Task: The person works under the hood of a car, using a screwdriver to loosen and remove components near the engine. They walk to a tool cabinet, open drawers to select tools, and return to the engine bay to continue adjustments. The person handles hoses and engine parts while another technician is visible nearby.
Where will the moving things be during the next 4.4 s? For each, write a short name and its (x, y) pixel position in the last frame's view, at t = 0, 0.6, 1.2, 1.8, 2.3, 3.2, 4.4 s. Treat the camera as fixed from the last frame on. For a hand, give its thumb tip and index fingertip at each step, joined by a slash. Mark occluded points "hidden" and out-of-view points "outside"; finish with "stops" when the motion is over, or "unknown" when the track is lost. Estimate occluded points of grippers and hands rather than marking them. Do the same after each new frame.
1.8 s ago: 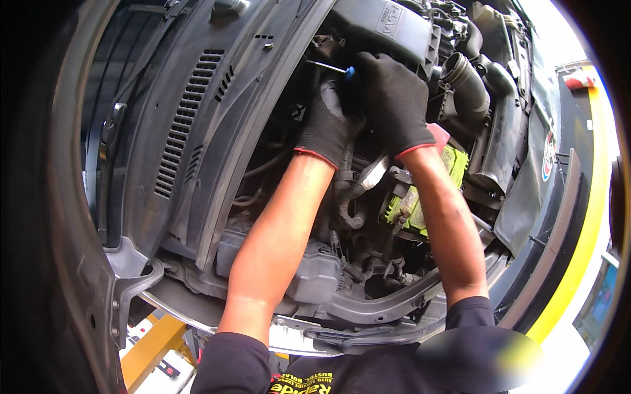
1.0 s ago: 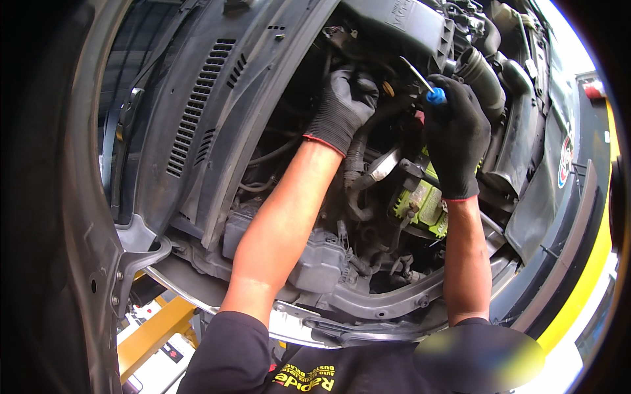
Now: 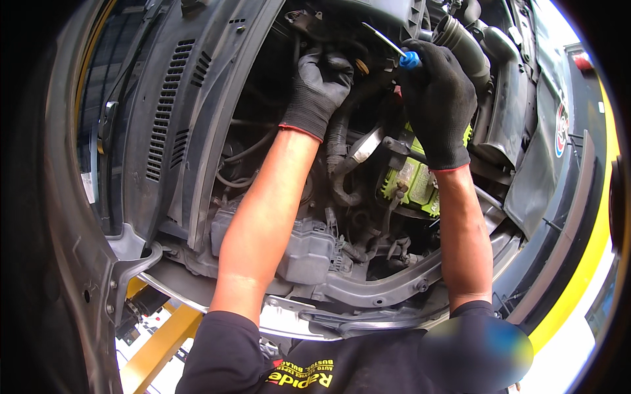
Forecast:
blue-handled screwdriver: (408, 59) (414, 57) (413, 47) (420, 49) (416, 49) (404, 56) (240, 140)
small metal bolt: hidden hidden hidden hidden hidden (122, 127) (131, 158)
left hand: (319, 40)/(325, 34) (334, 48)/(344, 57) (231, 39)/(222, 29) (238, 25)/(240, 17) (250, 18)/(238, 9) (138, 129)/(134, 122) (201, 53)/(232, 72)
right hand: (407, 63)/(409, 46) (415, 60)/(415, 44) (409, 51)/(415, 44) (416, 55)/(418, 37) (411, 57)/(414, 40) (396, 59)/(401, 46) (298, 26)/(330, 25)

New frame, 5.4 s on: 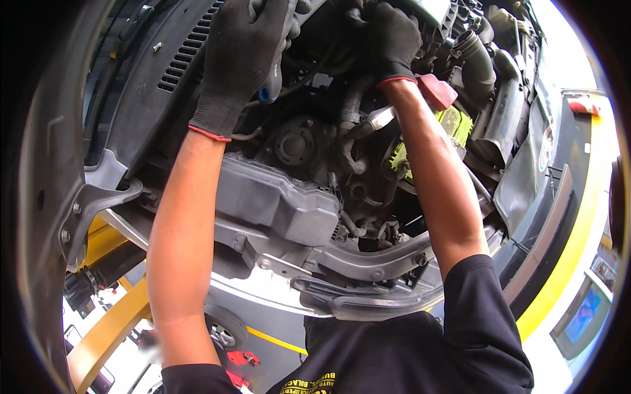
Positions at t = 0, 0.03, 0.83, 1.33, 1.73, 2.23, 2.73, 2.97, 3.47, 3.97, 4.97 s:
blue-handled screwdriver: (273, 79) (274, 79) (275, 76) (273, 87) (274, 82) (275, 82) (271, 84) (258, 88) (434, 200) (419, 392) outside
left hand: outside/(303, 12) outside/(302, 13) outside/(303, 9) outside/(309, 19) outside/(310, 15) outside/(314, 14) outside/(310, 9) outside (438, 169)/(433, 131) outside/(433, 390) (441, 358)/(441, 359)
right hand: (359, 11)/(373, 16) (356, 11)/(370, 16) outside/(378, 0) (365, 13)/(382, 13) (395, 28)/(396, 26) (395, 30)/(391, 24) (400, 34)/(397, 29) (480, 82)/(471, 66) (454, 333)/(461, 330) outside outside

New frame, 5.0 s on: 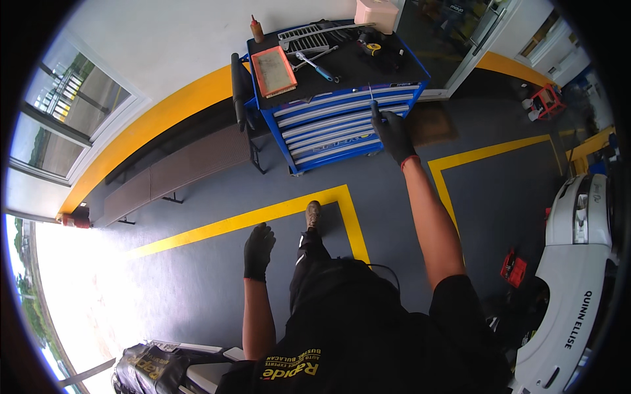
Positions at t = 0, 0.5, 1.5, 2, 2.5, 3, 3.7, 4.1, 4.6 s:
blue-handled screwdriver: (376, 110) (349, 70) stops
blue socket set drawer: (345, 99) (345, 99) (376, 138) (381, 124) (359, 107) (360, 95) stops
blue wrench drawer: (346, 108) (346, 108) (346, 108) (346, 108) (346, 108) (358, 112) (371, 143) (367, 129) (358, 110)
left hand: (269, 241)/(271, 235) (293, 136)/(296, 129) (311, 222)/(308, 220) (297, 205)/(306, 207) (283, 147)/(292, 146) (307, 151)/(305, 147) (320, 216)/(326, 218) (302, 183)/(308, 187) (293, 137)/(292, 138)
right hand: (371, 112)/(374, 123) (378, 107)/(379, 106) (452, 168)/(461, 177) (450, 159)/(453, 167) (468, 188)/(465, 192) (445, 162)/(443, 167) (436, 181)/(440, 184) (439, 194)/(441, 197) (459, 261)/(459, 264)

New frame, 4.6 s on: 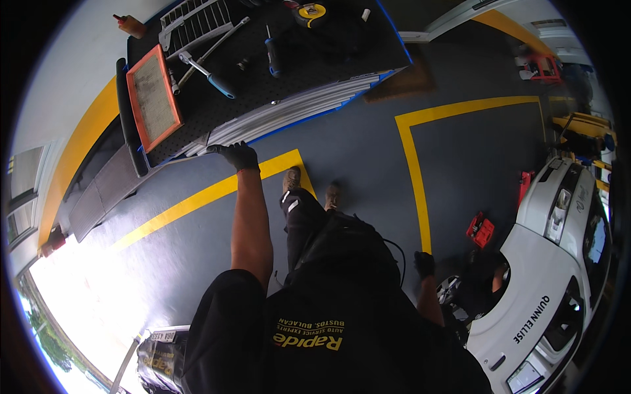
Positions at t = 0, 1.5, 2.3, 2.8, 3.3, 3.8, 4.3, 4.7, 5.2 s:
long black jack handle: hidden (561, 131) (561, 131) (561, 131) (561, 131) (567, 134) (575, 139) (573, 141) (571, 145)
left hand: (213, 144)/(216, 136) (433, 88)/(432, 91) (497, 80)/(495, 82) (533, 78)/(533, 78) (568, 110)/(567, 111) (572, 124)/(570, 123) (580, 131)/(577, 131) (581, 133)/(578, 133) (586, 145)/(585, 146)
right hand: (415, 256)/(415, 258) (471, 213)/(467, 216) (525, 158)/(524, 158) (524, 155)/(524, 156) (544, 152)/(544, 153) (568, 134)/(568, 137) (571, 135)/(572, 138) (570, 134)/(570, 137) (568, 144)/(566, 145)

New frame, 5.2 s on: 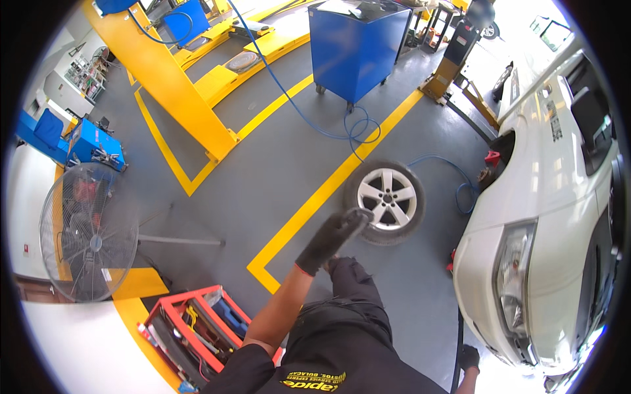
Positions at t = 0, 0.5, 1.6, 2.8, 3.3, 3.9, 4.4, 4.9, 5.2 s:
blue air hose: (281, 89) (281, 89) outside (290, 6) stops
blue socket and ratchet drawer: hidden hidden hidden (338, 3) (345, 24) (331, 6) stops
left hand: (363, 218)/(370, 219) (212, 30)/(210, 32) outside (337, 6)/(332, 10) (351, 17)/(357, 19) (335, 5)/(336, 9) (328, 1)/(324, 4) stops
right hand: (458, 352)/(458, 350) (314, 107)/(309, 102) (381, 11)/(390, 12) (316, 10)/(316, 16) (314, 5)/(314, 11) (306, 7)/(307, 8) (294, 9)/(295, 10) (295, 10)/(297, 12) (288, 11)/(289, 14)

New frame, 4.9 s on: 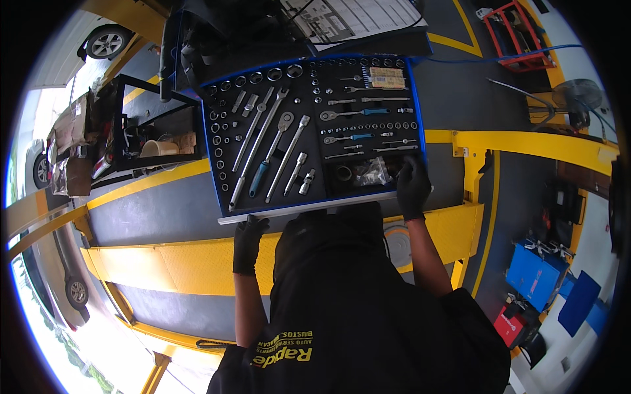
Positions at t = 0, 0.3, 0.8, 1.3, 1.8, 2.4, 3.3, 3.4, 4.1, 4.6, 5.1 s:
blue socket and ratchet drawer: (314, 136) (317, 135) (327, 147) (312, 162) (321, 131) stops
blue wrench drawer: (302, 104) (302, 104) (302, 104) (302, 104) (302, 104) (313, 119) (319, 179) (319, 177) (317, 138) (319, 127) (319, 127)
blue pliers drawer: (305, 113) (305, 113) (305, 113) (305, 113) (305, 113) (305, 113) hidden hidden hidden (315, 127) (318, 165)
left hand: (251, 215)/(262, 217) (251, 215)/(258, 216) (243, 204)/(247, 203) (196, 139)/(179, 140) (178, 129)/(177, 119) (201, 110)/(177, 95) (197, 114)/(191, 105) (198, 112)/(193, 103) (203, 119)/(189, 108) (207, 115)/(192, 107) (200, 112)/(196, 106)
right hand: (409, 164)/(408, 156) (435, 164)/(434, 156) (437, 174)/(434, 167) (398, 179)/(390, 176) (387, 125)/(376, 120) (355, 129)/(349, 129) (363, 229)/(354, 238) (363, 227)/(354, 237) (363, 151)/(352, 147) (360, 135)/(350, 138) (361, 211)/(352, 223)

